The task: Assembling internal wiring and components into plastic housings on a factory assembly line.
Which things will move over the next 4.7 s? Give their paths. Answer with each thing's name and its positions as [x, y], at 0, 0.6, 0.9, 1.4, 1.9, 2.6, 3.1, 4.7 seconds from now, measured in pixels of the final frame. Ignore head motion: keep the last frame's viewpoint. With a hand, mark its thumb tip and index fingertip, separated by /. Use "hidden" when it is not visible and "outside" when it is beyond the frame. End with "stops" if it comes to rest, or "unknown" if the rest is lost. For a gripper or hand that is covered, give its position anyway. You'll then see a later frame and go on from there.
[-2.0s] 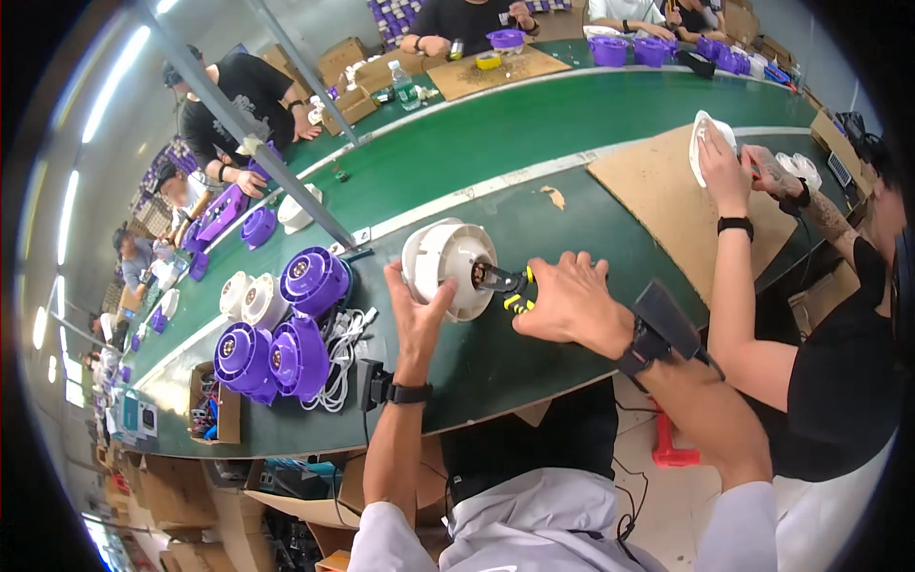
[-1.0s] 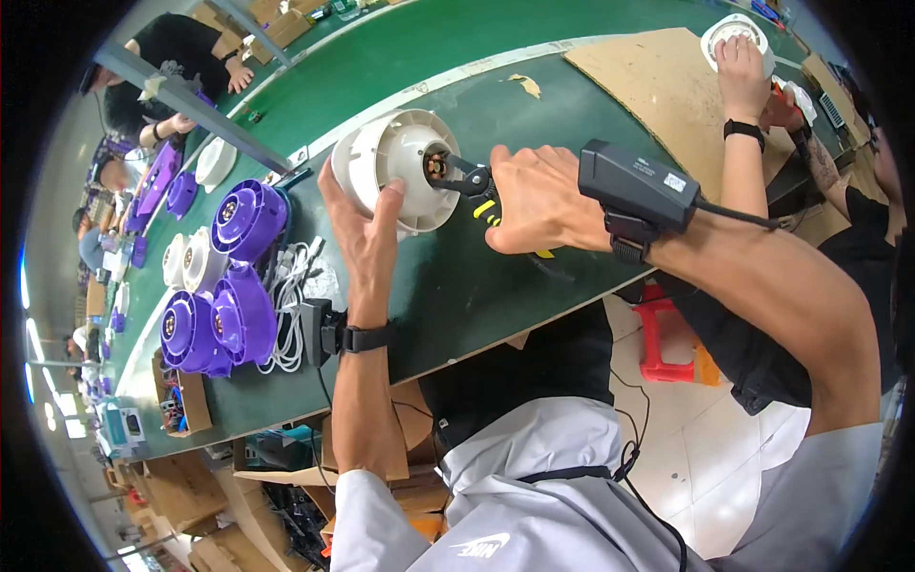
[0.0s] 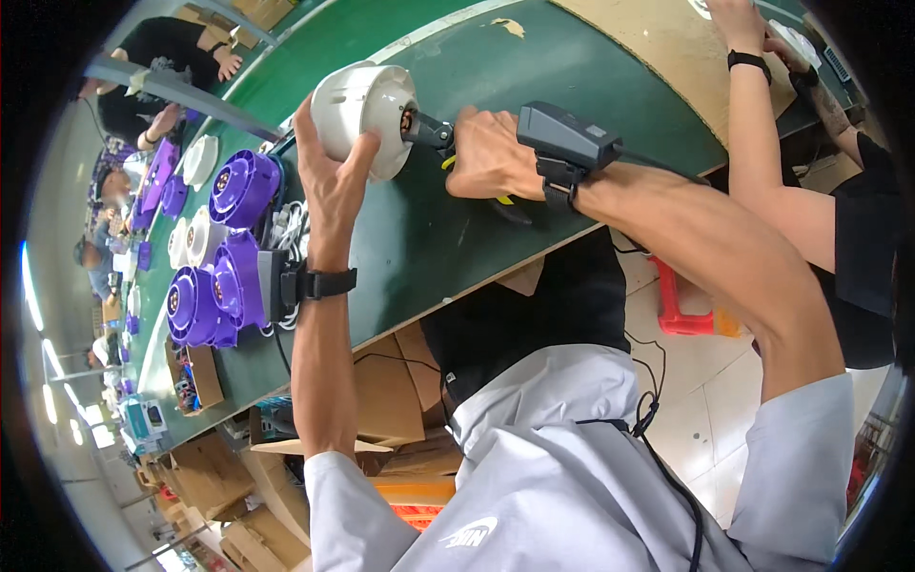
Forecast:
white plastic housing: [366, 120] [383, 101] [378, 106] [382, 109] [378, 114] [372, 139] [379, 138] [387, 111]
black and yellow pliers: [440, 139] [442, 128] [444, 129] [451, 132] [452, 148] [454, 144] [450, 140] [462, 154]
left hand: [369, 130]/[322, 94] [383, 87]/[354, 57] [380, 78]/[362, 56] [392, 74]/[383, 65] [407, 67]/[389, 61] [363, 88]/[368, 94] [378, 87]/[378, 90] [404, 124]/[359, 130]
right hand: [465, 164]/[476, 142] [475, 146]/[478, 136] [471, 153]/[483, 147] [475, 162]/[494, 157] [479, 180]/[491, 152] [485, 167]/[495, 135] [484, 161]/[488, 120] [487, 172]/[499, 155]

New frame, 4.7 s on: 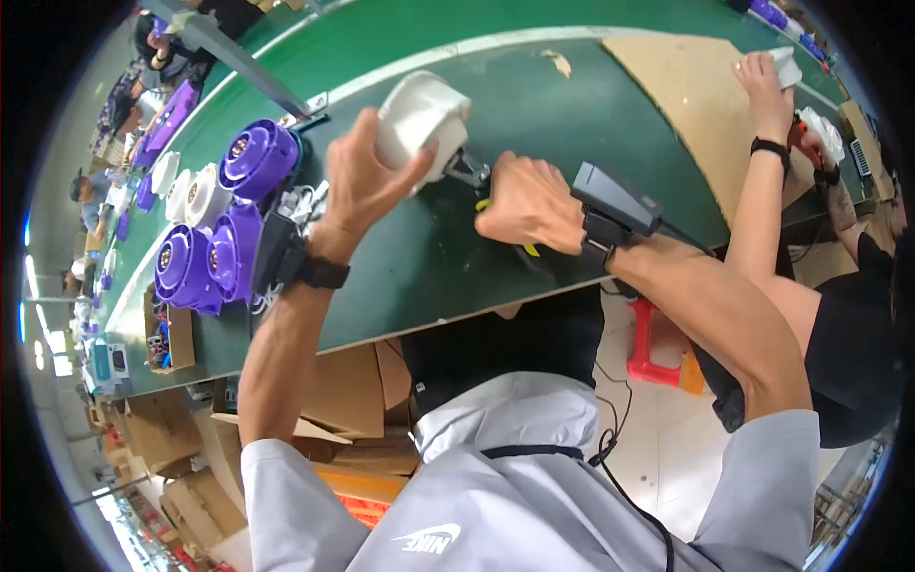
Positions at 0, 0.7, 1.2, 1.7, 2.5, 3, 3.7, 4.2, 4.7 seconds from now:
white plastic housing: [423, 126] [413, 124] [367, 132] [361, 140] [375, 136] [375, 140] [405, 137] [399, 127] [403, 121]
black and yellow pliers: [482, 183] [476, 166] [493, 176] [531, 166] [470, 153] [454, 151] [476, 184] [468, 164] [465, 161]
left hand: [437, 143]/[391, 137] [414, 116]/[388, 108] [362, 147]/[345, 146] [362, 154]/[345, 152] [377, 155]/[355, 151] [381, 159]/[357, 151] [406, 160]/[371, 147] [405, 139]/[374, 112] [408, 123]/[384, 104]
right hand: [501, 207]/[515, 191] [497, 195]/[512, 170] [482, 199]/[506, 153] [497, 179]/[534, 129] [498, 184]/[504, 136] [486, 181]/[499, 142] [502, 208]/[517, 182] [489, 204]/[505, 180] [480, 197]/[489, 175]

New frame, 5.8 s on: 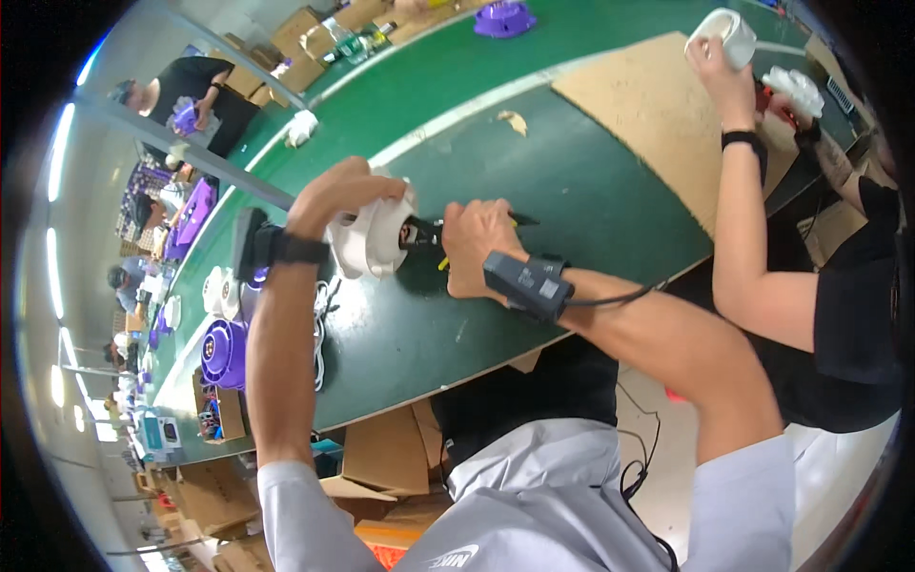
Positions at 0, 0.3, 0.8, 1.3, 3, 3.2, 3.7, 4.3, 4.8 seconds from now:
white plastic housing: [372, 232] [396, 196] [406, 197] [376, 246] [333, 245] stops
black and yellow pliers: [435, 236] [460, 229] [476, 225] [456, 244] [598, 211] [579, 211] [525, 232] [517, 248] [525, 261]
purple plastic housing: [505, 19] [505, 19] [505, 19] [505, 19] [428, 62] [427, 88] [439, 198] [442, 214] [447, 202]
left hand: [404, 190]/[374, 206] [384, 159]/[349, 161] [409, 221]/[372, 193] [391, 204]/[369, 201] [402, 60]/[404, 68] [397, 85]/[405, 88] [435, 229]/[415, 201] [440, 245]/[412, 209] [445, 190]/[406, 176]
right hand: [465, 260]/[471, 223] [476, 251]/[488, 219] [492, 248]/[510, 223] [486, 265]/[491, 228] [618, 190]/[614, 161] [563, 245]/[561, 210] [525, 263]/[545, 206] [526, 275]/[545, 233] [526, 294]/[554, 271]

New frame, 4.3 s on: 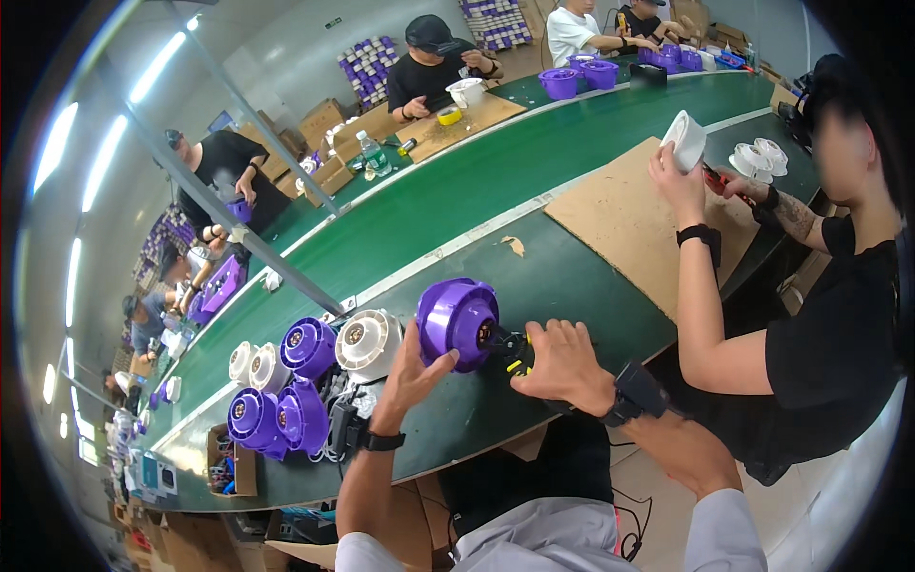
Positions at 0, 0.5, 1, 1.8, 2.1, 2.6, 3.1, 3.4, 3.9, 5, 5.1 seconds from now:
black and yellow pliers: [516, 352] [522, 361] [511, 365] [503, 345] [510, 363] [526, 370] [518, 365] [517, 362] [569, 361] [596, 358] [596, 359]
purple plastic housing: [457, 325] [459, 316] [451, 322] [461, 320] [461, 323] [452, 319] [464, 325] [460, 321] [447, 308] [383, 253] [365, 249]
left hand: [455, 349]/[433, 319] [460, 305]/[429, 291] [451, 313]/[419, 307] [459, 297]/[431, 298] [457, 301]/[428, 298] [443, 295]/[418, 300] [462, 311]/[432, 308] [454, 302]/[425, 305] [410, 281]/[408, 314] [386, 252]/[372, 250] [362, 239]/[359, 241]
right hand: [524, 373]/[539, 339] [523, 388]/[546, 369] [514, 393]/[527, 350] [524, 359]/[530, 330] [506, 384]/[528, 383] [519, 396]/[538, 364] [514, 389]/[536, 361] [525, 387]/[543, 354] [565, 375]/[551, 371] [612, 365]/[577, 369] [608, 367]/[573, 370]

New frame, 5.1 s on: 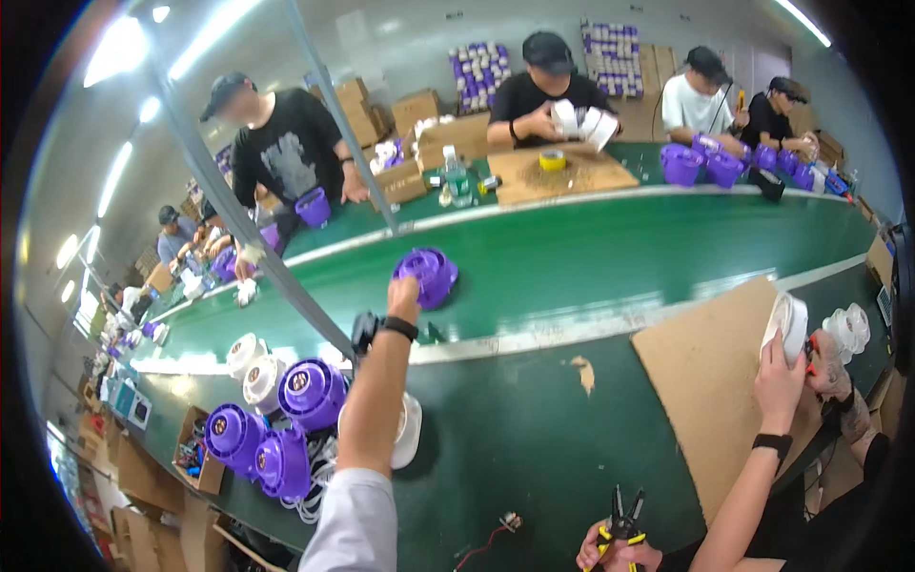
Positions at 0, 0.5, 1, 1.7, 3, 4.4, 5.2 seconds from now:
white plastic housing: [393, 429] [393, 429] [393, 429] [393, 429] [407, 417] [439, 449] [447, 446]
black and yellow pliers: [622, 533] [626, 521] [621, 516] hidden [584, 485] [502, 489] [508, 471]
purple plastic housing: [426, 277] [395, 278] stops
small green connector with wires: [510, 523] [495, 359] [483, 255] [470, 243] [368, 295] stops
left hand: [425, 273]/[421, 271] [532, 537]/[526, 503] [491, 246]/[491, 253] [460, 238]/[460, 248] [388, 405]/[376, 395] [429, 465]/[415, 420] [441, 452]/[426, 405]
right hand: [630, 549]/[594, 531] [632, 547]/[597, 525] [791, 363]/[792, 339] [818, 371]/[807, 336] [565, 506]/[600, 466] [505, 517]/[532, 471] [522, 499]/[537, 461]

